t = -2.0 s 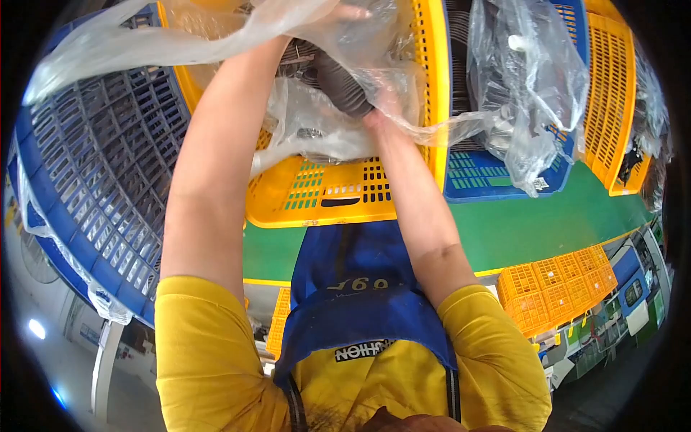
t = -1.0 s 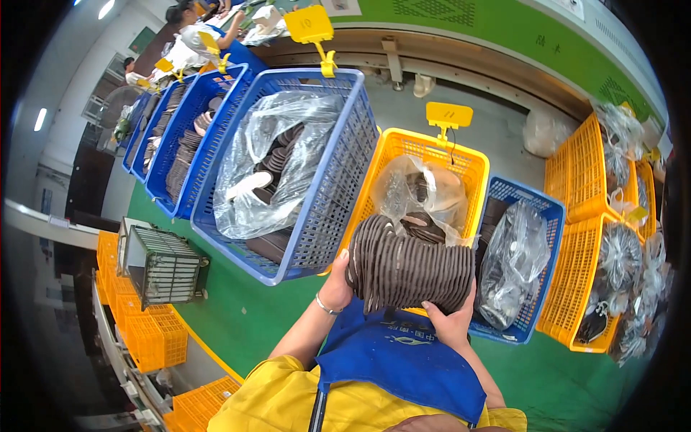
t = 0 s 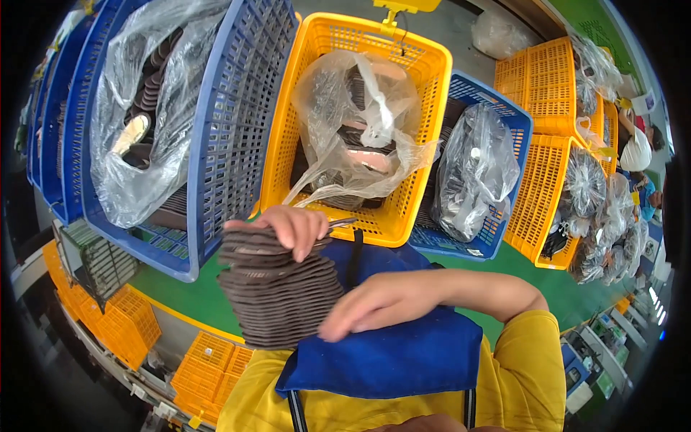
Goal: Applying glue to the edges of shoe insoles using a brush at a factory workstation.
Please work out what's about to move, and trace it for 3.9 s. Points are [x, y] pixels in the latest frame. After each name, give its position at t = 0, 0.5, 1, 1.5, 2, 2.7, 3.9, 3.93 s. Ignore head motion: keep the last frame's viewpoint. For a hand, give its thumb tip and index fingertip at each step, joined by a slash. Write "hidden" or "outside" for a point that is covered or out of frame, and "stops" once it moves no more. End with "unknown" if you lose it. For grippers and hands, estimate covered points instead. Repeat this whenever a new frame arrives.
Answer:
clear plastic bag: [356, 127] [355, 145] [351, 144] [350, 144] [362, 125] [370, 127] [359, 135] [358, 135]
stack of brown insoles: [279, 286] [265, 275] [263, 281] [258, 281] [263, 266] [275, 248] [281, 241] [280, 243]
stack of brown insoles: hidden [331, 113] [331, 113] [331, 113] [331, 113] hidden [351, 102] [350, 102]
left hand: [225, 222]/[286, 249] [229, 230]/[278, 249] [230, 244]/[273, 254] [229, 251]/[265, 255] [246, 238]/[272, 243] [253, 222]/[286, 229] [260, 215]/[287, 221] [259, 216]/[287, 222]
right hand: [355, 329]/[339, 338] [311, 216]/[308, 211] [337, 181]/[328, 160] [341, 164]/[332, 147] [370, 113]/[361, 97] [374, 119]/[364, 102] [349, 99]/[341, 83] [350, 100]/[341, 83]

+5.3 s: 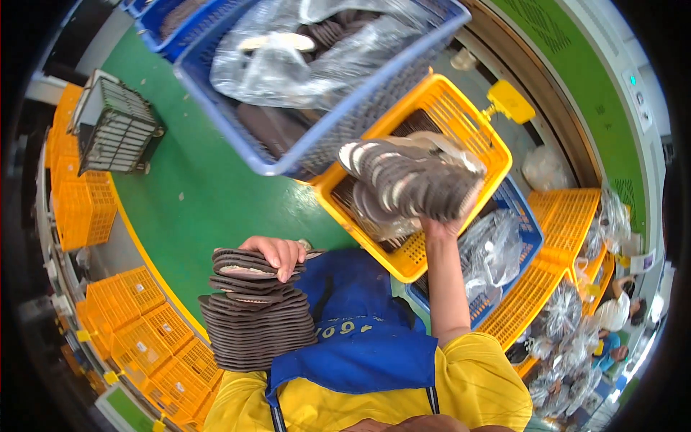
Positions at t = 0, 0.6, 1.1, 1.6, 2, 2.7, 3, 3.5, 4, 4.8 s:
stack of brown insoles: [257, 310] [103, 314] [69, 207] [71, 118] [70, 85] [83, 50] [86, 41] [90, 30] [104, 9] outside
stack of brown insoles: [410, 180] [268, 82] [170, 80] [123, 49] [114, 27] [107, 25] [95, 28] [114, 5] outside outside
left hand: [238, 261]/[275, 265] [90, 293]/[92, 280] [66, 192]/[68, 183] [69, 115]/[74, 105] [68, 85]/[72, 76] [80, 54]/[84, 48] [84, 44]/[86, 40] [88, 31]/[91, 28] [103, 8]/[106, 5] outside
right hand: [475, 189]/[452, 165] [282, 73]/[256, 65] [163, 55]/[158, 53] [124, 25]/[114, 32] [117, 7]/[113, 11] [112, 8]/[109, 15] [102, 13]/[99, 19] outside outside outside

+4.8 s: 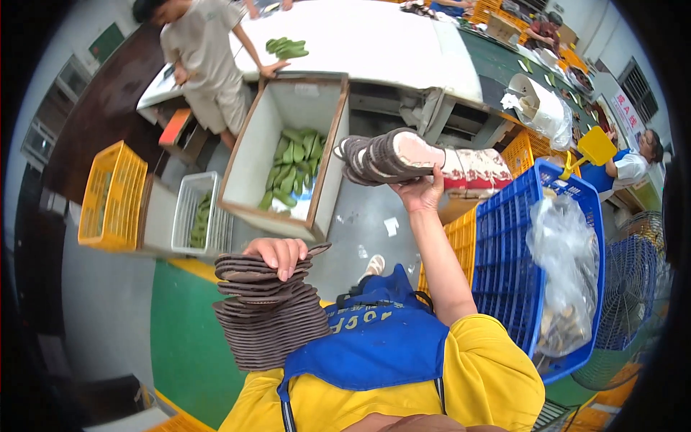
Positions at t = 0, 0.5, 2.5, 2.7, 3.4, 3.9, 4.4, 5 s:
stack of brown insoles: [270, 311] [327, 101] [395, 22] [386, 35] [414, 66] [414, 76] [410, 75] [408, 62]
stack of brown insoles: [389, 157] [421, 95] [442, 94] [442, 94] [442, 94] [453, 94] [441, 77] [444, 66]
left hand: [244, 266]/[270, 264] [315, 74]/[337, 76] [389, 17]/[398, 18] [385, 36]/[393, 40] [385, 57]/[395, 67] [400, 59]/[390, 63] [402, 68]/[393, 62] [413, 59]/[402, 55]
right hand: [436, 165]/[417, 151] [449, 79]/[448, 76] [428, 33]/[423, 29] [400, 32]/[391, 26] [424, 59]/[438, 60] [465, 86]/[477, 98] [443, 74]/[455, 75] [466, 77]/[464, 72]

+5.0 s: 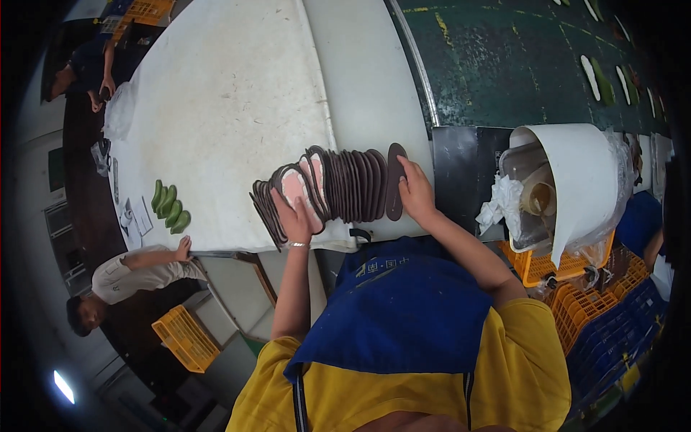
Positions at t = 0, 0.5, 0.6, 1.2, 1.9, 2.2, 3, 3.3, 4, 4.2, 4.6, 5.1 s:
single pink and brown insole: [395, 181] [393, 176] [396, 171] [387, 175] [399, 230] [402, 244] [415, 249] [417, 248] [423, 250] [425, 253] [430, 258] [433, 285]
wooden glue brush: hidden hidden hidden [543, 222] [546, 217] [546, 217] [549, 224] [541, 240] [537, 241] [546, 250] [559, 272] [484, 313]
left hand: [290, 197]/[272, 188] [406, 202]/[386, 164] [407, 193]/[391, 163] [385, 166]/[394, 156] [387, 223]/[405, 205] [390, 239]/[411, 221] [404, 241]/[426, 227] [405, 241]/[428, 227] [407, 243]/[432, 230] [409, 246]/[435, 234] [411, 251]/[440, 247] [416, 287]/[440, 272]
right hand: [403, 179]/[401, 157] [412, 191]/[404, 170] [429, 193]/[421, 174] [542, 228]/[543, 225] [543, 216]/[544, 207] [545, 216]/[546, 209] [555, 226]/[551, 218] [541, 236]/[542, 229] [533, 237]/[536, 236] [562, 256]/[552, 251] [570, 296]/[565, 280] [491, 319]/[489, 308]

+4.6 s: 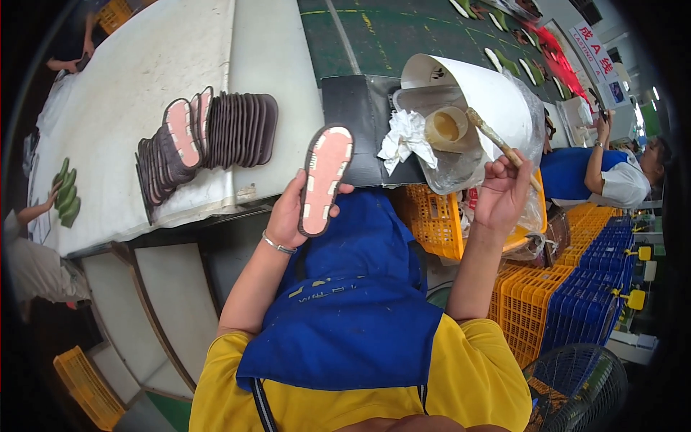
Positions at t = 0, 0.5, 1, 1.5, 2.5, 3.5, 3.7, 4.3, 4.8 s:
single pink and brown insole: [325, 180] [334, 203] [330, 203] [327, 200] [334, 187] stops
wooden glue brush: [499, 143] [424, 185] [432, 185] [421, 174] [401, 181] [381, 197] [384, 188] [367, 212] [370, 199]
left hand: [298, 168]/[336, 163] [308, 196]/[342, 188] [301, 197]/[339, 185] [298, 197]/[336, 187] [307, 176]/[341, 170] [306, 175]/[338, 168] [304, 171]/[337, 161] stops
right hand: [529, 166]/[511, 150] [439, 187]/[428, 174] [442, 184]/[435, 172] [419, 176]/[419, 165] [393, 184]/[398, 176] [363, 203]/[374, 184] [378, 188]/[378, 181] [351, 218]/[356, 200] [362, 199]/[365, 188]

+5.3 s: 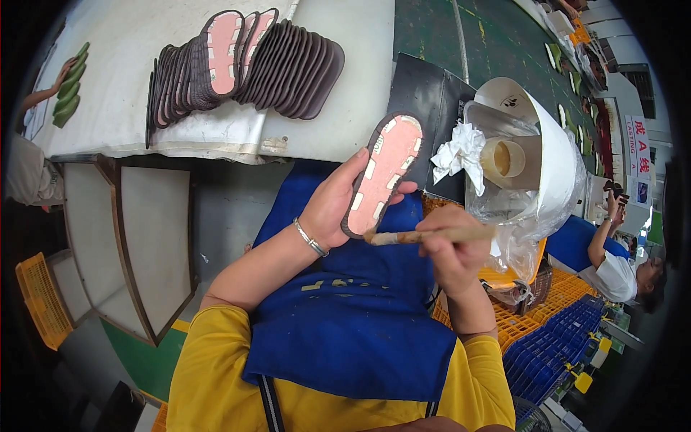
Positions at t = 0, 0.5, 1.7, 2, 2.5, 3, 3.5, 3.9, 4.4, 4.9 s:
single pink and brown insole: [382, 175] [377, 170] [379, 170] [382, 169] [381, 173] [394, 171] [400, 174] [407, 182] stops
wooden glue brush: [430, 235] [415, 232] [434, 211] [451, 170] [511, 200] [508, 176] [510, 191] [495, 190] [478, 204] [479, 190]
left hand: [363, 149]/[400, 153] [360, 149]/[391, 147] [360, 155]/[387, 147] [369, 158]/[386, 143] [359, 154]/[393, 155] [377, 155]/[404, 149] [382, 160]/[406, 156] [391, 168]/[410, 157] stops
right hand: [420, 237]/[420, 230] [397, 239]/[404, 231] [414, 208]/[422, 203] [441, 163]/[438, 165] [510, 195]/[513, 188] [503, 172]/[506, 167] [515, 191]/[512, 184] [511, 196]/[501, 184] [464, 199]/[477, 193] [476, 185]/[474, 180]

